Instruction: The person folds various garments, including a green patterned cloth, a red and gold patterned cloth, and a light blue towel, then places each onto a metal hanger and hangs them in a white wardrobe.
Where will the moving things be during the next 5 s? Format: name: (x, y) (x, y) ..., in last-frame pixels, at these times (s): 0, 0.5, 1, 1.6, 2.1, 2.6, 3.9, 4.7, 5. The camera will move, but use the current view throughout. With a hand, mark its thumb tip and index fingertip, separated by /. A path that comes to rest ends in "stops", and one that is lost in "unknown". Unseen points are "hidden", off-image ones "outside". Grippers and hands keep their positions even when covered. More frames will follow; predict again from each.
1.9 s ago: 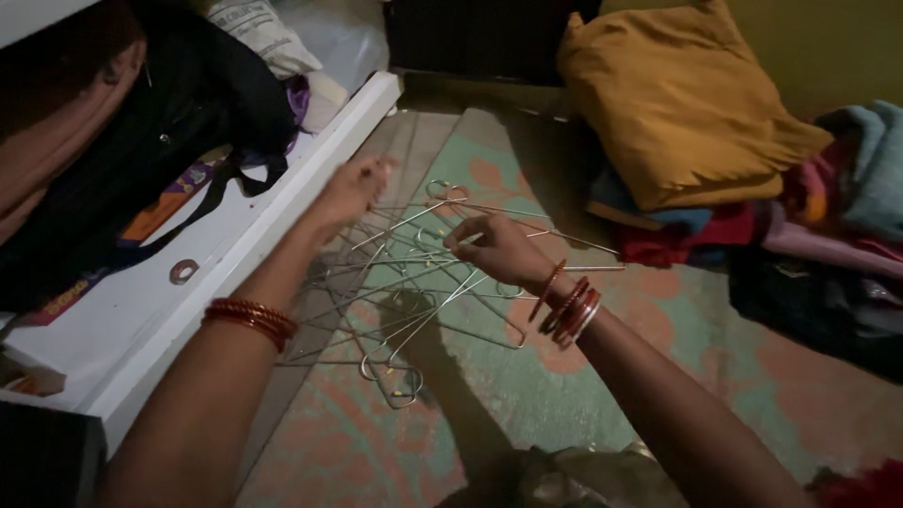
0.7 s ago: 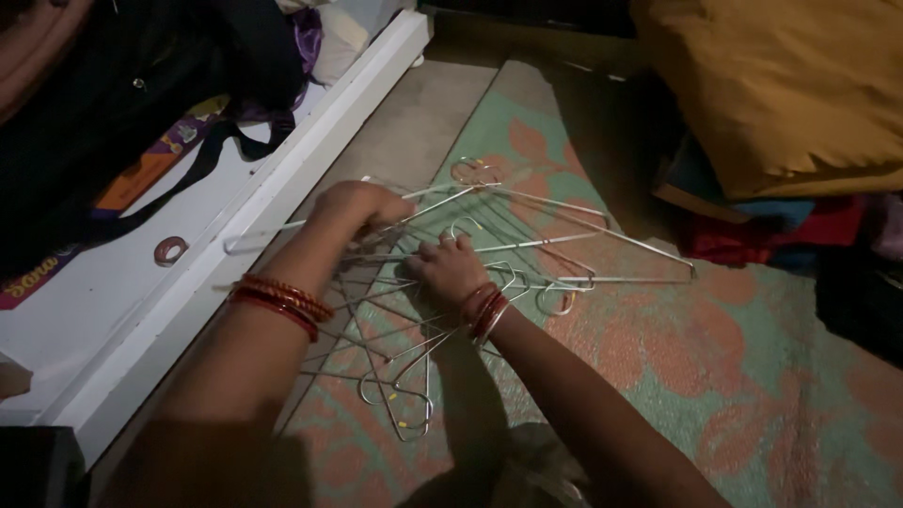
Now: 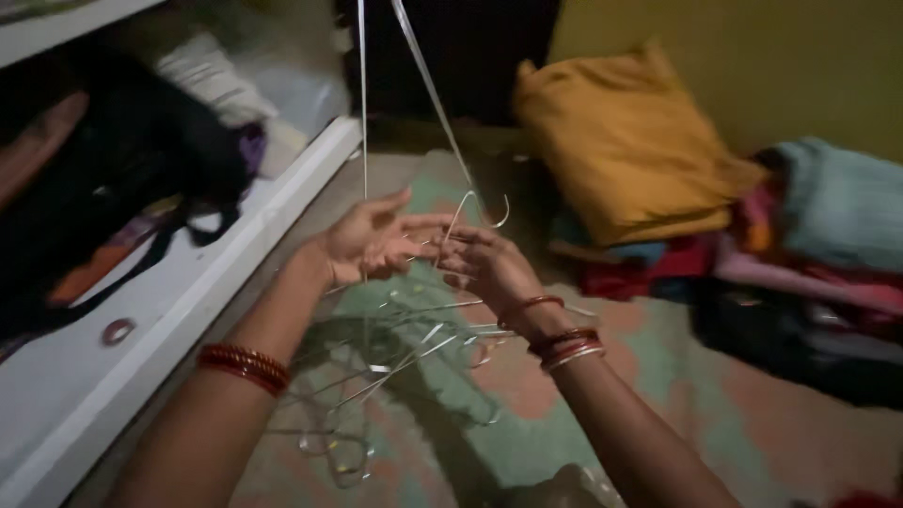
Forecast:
metal wire hanger: (406, 190) (558, 239) (564, 255) (563, 258) (561, 267) (521, 304) (565, 419) stops
light blue striped cloth: (844, 200) (844, 200) (844, 200) (844, 200) (844, 200) (844, 200) (844, 200) (844, 200) outside
left hand: (411, 186)/(456, 223) (529, 220)/(521, 200) (565, 212)/(564, 208) (599, 216)/(601, 173) (577, 219)/(573, 189) (513, 270)/(527, 262) (599, 294)/(607, 284) (810, 251)/(817, 243) (758, 290)/(774, 263)
right hand: (464, 242)/(448, 239) (609, 237)/(594, 240) (620, 248)/(611, 251) (617, 250)/(622, 255) (623, 258)/(625, 262) (603, 302)/(604, 299) (655, 314)/(651, 308) (844, 297)/(843, 283) (804, 287)/(820, 259)

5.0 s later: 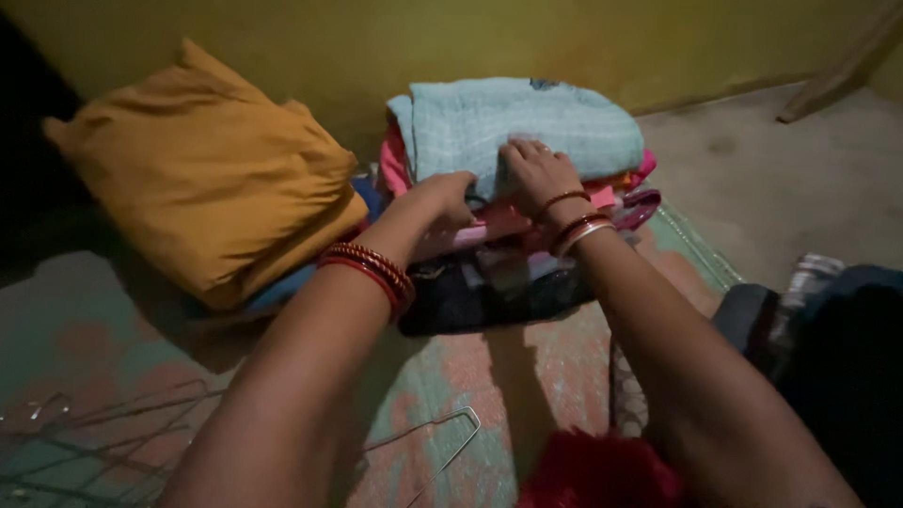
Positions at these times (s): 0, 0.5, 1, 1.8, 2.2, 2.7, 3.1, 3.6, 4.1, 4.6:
light blue striped cloth: (515, 127) (499, 125) (451, 132) (205, 359) (241, 409) (186, 498) (226, 466) (225, 462) outside outside
left hand: (467, 220)/(472, 179) (457, 194)/(454, 171) (461, 165)/(470, 165) (240, 297)/(282, 287) (220, 346)/(271, 328) (117, 407)/(189, 403) (196, 442)/(181, 434) (199, 429)/(145, 401) (292, 334)/(286, 341) outside
right hand: (511, 188)/(507, 151) (510, 164)/(504, 144) (474, 90)/(469, 73) (291, 145)/(315, 155) (373, 268)/(359, 301) (368, 314)/(352, 347) (343, 352)/(375, 334) (357, 359)/(393, 340) (252, 395)/(267, 381) outside

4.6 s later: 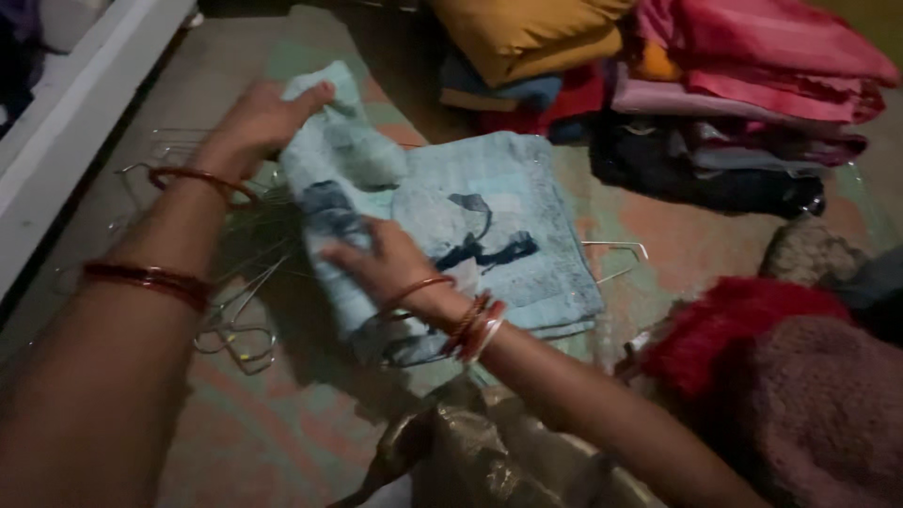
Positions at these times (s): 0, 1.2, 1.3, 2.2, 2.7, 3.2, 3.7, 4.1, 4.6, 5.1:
light blue striped cloth: (430, 219) (340, 272) stops
light blue blouse with dark trim: (466, 229) (436, 265) (454, 258) (450, 241) (434, 240) (406, 239) (349, 268) (358, 268) (382, 252) (394, 253)
left hand: (320, 97)/(315, 109) (399, 189)/(387, 170) (458, 211)/(441, 192) (424, 193)/(427, 177) (399, 184)/(404, 167) (402, 195)/(380, 145) (247, 240)/(205, 223) (334, 342)/(325, 255) (333, 293)/(332, 286) (336, 307)/(339, 296)
right hand: (325, 250)/(342, 244) (435, 199)/(429, 194) (486, 199)/(482, 200) (493, 185)/(489, 191) (464, 220)/(486, 183) (399, 174)/(384, 167) (457, 228)/(444, 216) (418, 255)/(453, 261) (473, 222)/(489, 192) (384, 301)/(366, 289)

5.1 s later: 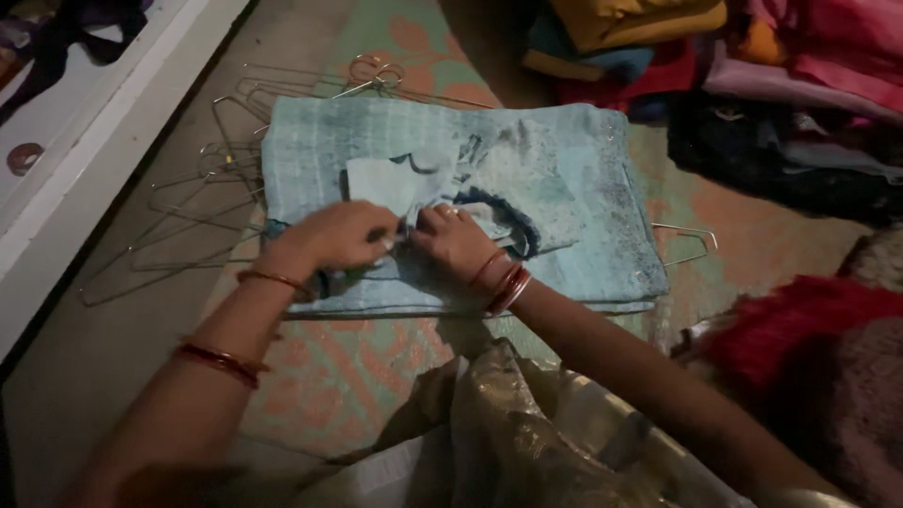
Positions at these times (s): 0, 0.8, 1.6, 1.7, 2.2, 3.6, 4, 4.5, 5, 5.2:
metal wire hanger: (686, 243) (686, 243) (686, 243) (686, 243) hidden (706, 217) (708, 221) (737, 192) (809, 105) (785, 89)
light blue striped cloth: (454, 209) (454, 209) (454, 209) (454, 209) (454, 209) (454, 209) (567, 164) (505, 180) (466, 220) (466, 220)
light blue blouse with dark trim: (451, 198) (446, 157) (512, 118) (472, 165) (419, 203) (554, 169) stops
left hand: (388, 245)/(389, 234) (395, 62)/(432, 25) (348, 68)/(359, 58) (324, 111)/(329, 114) (289, 149)/(273, 127) (615, 277)/(673, 223) (622, 189)/(631, 158) (585, 167)/(593, 145) (623, 237)/(613, 236) (636, 171)/(625, 175)
right hand: (432, 246)/(416, 232) (476, 179)/(505, 86) (619, 76)/(620, 56) (576, 98)/(579, 81) (544, 137)/(547, 119) (681, 203)/(707, 191) (695, 204)/(690, 199) (735, 195)/(729, 195) (799, 152)/(799, 154) outside

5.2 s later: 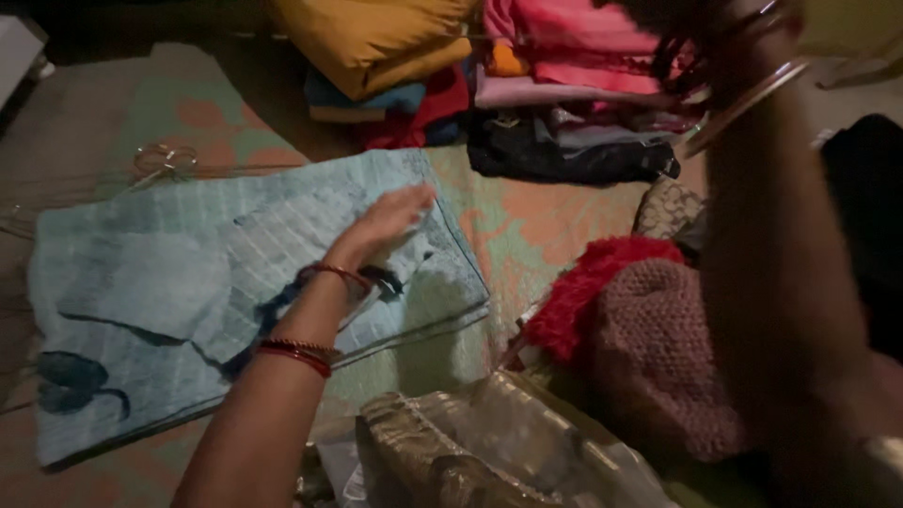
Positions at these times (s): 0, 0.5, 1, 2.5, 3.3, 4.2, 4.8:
metal wire hanger: (482, 91) (194, 83) (215, 280) (235, 326) (269, 327) (261, 337) (264, 344)
light blue striped cloth: (247, 289) (247, 289) (247, 289) (299, 321) (346, 296) (353, 287) (361, 286)
light blue blouse with dark trim: (233, 282) (233, 282) (233, 282) (251, 343) (322, 316) (327, 310) (333, 316)
left hand: (427, 190)/(430, 193) (163, 114)/(237, 112) (132, 196)/(163, 224) (98, 362)/(87, 374) (269, 274)/(246, 267) (275, 285)/(287, 273) (269, 258)/(287, 266)
right hand: (576, 45)/(577, 47) (379, 159)/(371, 165) (289, 189)/(279, 196) (276, 220)/(261, 235) (310, 258)/(297, 248) (255, 274)/(280, 218) (282, 258)/(291, 223)

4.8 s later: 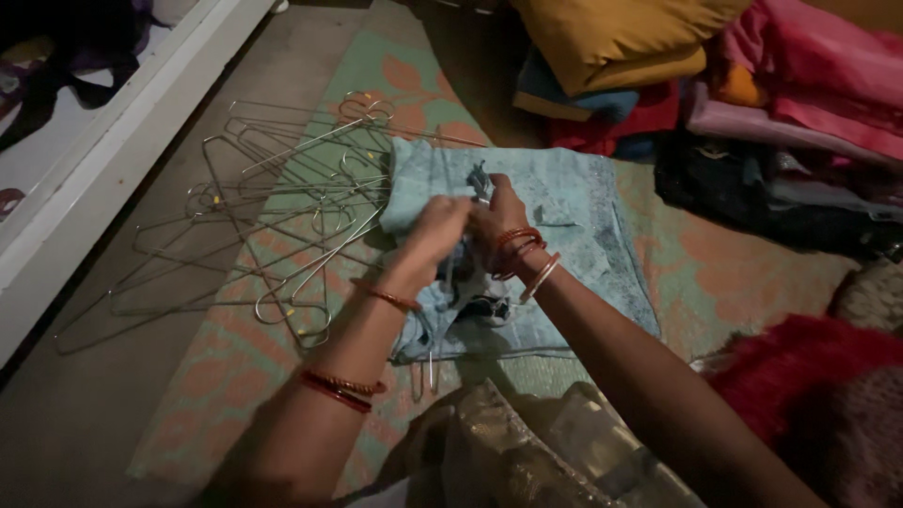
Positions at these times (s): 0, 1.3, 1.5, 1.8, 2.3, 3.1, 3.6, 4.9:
metal wire hanger: (444, 261) (460, 242) (457, 236) (457, 228) (486, 229) (633, 133) outside outside
light blue striped cloth: (525, 254) (542, 239) (535, 237) (545, 236) (573, 247) (633, 253) (780, 208) (782, 206)
left hand: (466, 197)/(471, 211) (475, 176)/(466, 186) (471, 172)/(454, 182) (463, 167)/(453, 176) (485, 159)/(494, 173) (613, 175)/(597, 183) (865, 142)/outside (886, 150)/outside
right hand: (470, 202)/(488, 177) (593, 232)/(604, 199) (595, 260)/(619, 199) (640, 234)/(653, 205) (487, 217)/(502, 180) (641, 93)/(648, 96) outside outside

